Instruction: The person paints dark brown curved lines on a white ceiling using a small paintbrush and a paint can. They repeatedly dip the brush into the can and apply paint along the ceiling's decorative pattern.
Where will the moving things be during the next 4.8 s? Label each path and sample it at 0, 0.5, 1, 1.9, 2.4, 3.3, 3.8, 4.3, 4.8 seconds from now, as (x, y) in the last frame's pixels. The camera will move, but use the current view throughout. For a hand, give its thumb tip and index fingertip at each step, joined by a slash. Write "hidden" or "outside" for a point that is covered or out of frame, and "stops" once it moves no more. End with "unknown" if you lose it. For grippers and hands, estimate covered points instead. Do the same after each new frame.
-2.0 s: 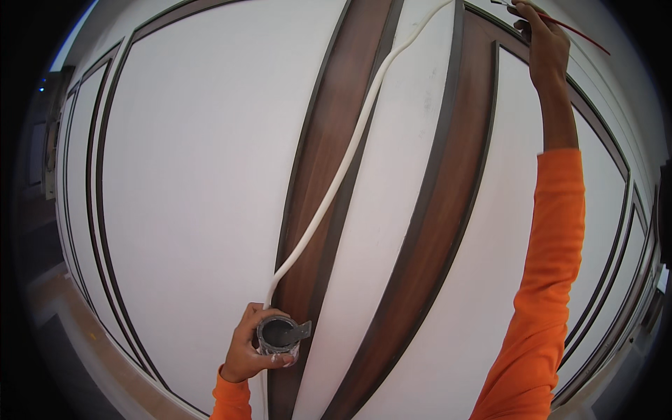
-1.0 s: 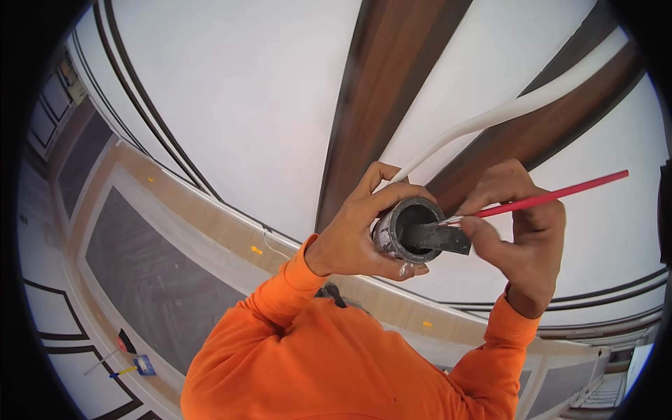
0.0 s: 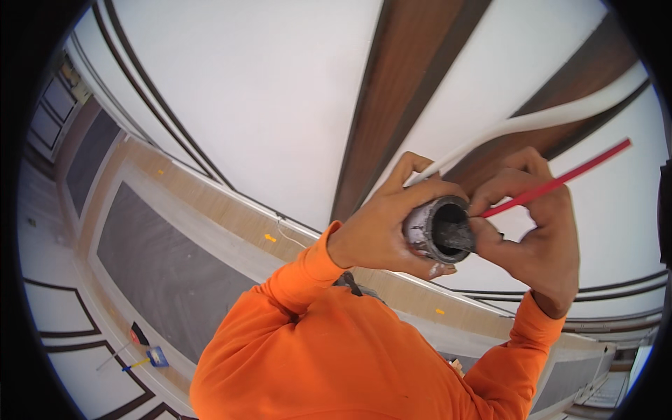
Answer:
small paint can with stir stick: (441, 229) (443, 230) (402, 187) (383, 176) (378, 175) (376, 176) (373, 173) stops
red-handled paintbrush: (541, 190) (568, 209) (662, 208) hidden hidden hidden hidden hidden hidden
white electrical cable: (530, 122) (525, 123) (478, 45) hidden hidden hidden hidden hidden hidden
left hand: (442, 267)/(460, 202) (446, 271)/(464, 205) (420, 228)/(416, 157) (409, 210)/(392, 148) (405, 205)/(383, 148) (403, 209)/(381, 145) (397, 205)/(382, 145) (397, 205)/(380, 145) unknown
right hand: (486, 229)/(487, 213) (540, 213)/(546, 204) unknown

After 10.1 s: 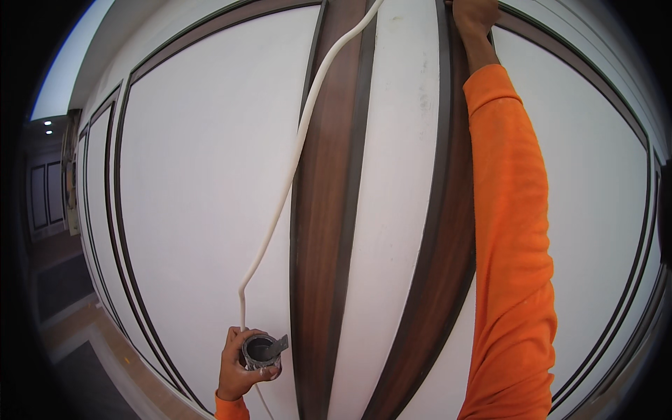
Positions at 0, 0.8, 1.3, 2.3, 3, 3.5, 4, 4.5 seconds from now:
red-handled paintbrush: hidden hidden hidden hidden hidden hidden (515, 33) (341, 293)
white electrical cable: (295, 163) (286, 161) (283, 162) (285, 161) (289, 164) (290, 164) (288, 167) (300, 235)
left hand: (278, 369)/(264, 337) (277, 369)/(261, 337) (277, 369)/(262, 337) (277, 369)/(261, 336) (276, 370)/(262, 337) (274, 370)/(262, 337) (270, 374)/(260, 338) (269, 380)/(268, 340)
right hand: outside outside outside outside outside/(452, 0) outside/(453, 2) (470, 3)/(462, 5) (305, 309)/(311, 300)

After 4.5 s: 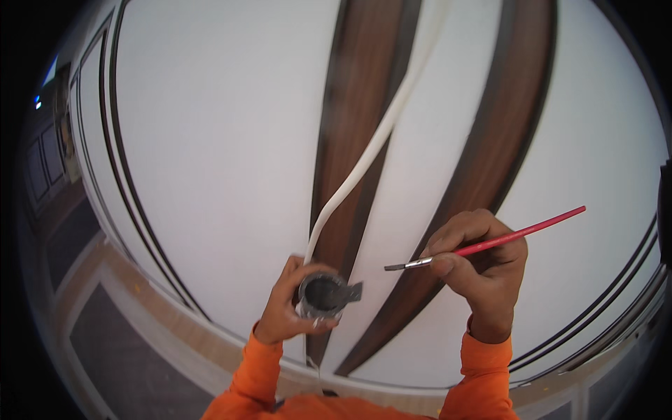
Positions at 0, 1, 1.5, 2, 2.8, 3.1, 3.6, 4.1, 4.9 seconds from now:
small paint can with stir stick: (320, 295) (325, 312) (330, 311) (330, 298) (308, 283) (308, 282) hidden hidden (307, 282)
red-handled paintbrush: (486, 245) (382, 270) (394, 257) (462, 238) (614, 50) hidden hidden hidden hidden
white electrical cable: (376, 147) (384, 197) (391, 193) (390, 149) (365, 61) (359, 60) hidden hidden (344, 49)
left hand: (336, 324)/(331, 275) (341, 345)/(338, 282) (344, 345)/(343, 286) (344, 327)/(338, 279) (331, 299)/(312, 263) (333, 298)/(310, 263) unknown
right hand: (435, 259)/(444, 248) (339, 310)/(334, 300) (357, 308)/(355, 296) (469, 229)/(459, 237) unknown

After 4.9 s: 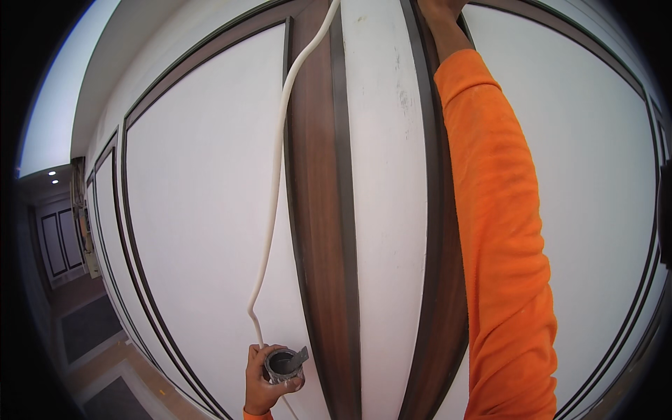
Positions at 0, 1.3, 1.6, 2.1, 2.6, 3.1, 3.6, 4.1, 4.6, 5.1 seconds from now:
white electrical cable: (276, 173) (279, 172) (278, 172) (279, 171) (280, 173) (279, 172) (280, 174) (282, 177) (289, 175) (291, 177)

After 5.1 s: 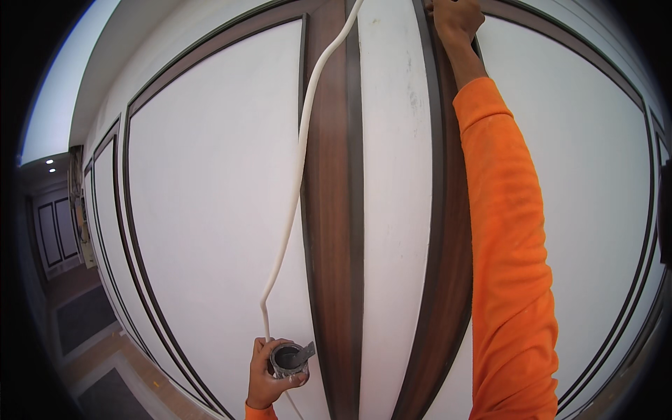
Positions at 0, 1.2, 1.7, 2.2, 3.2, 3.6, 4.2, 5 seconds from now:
white electrical cable: (299, 170) (307, 173) (311, 176) (315, 177) (327, 180) (329, 176) (335, 186) (342, 189)

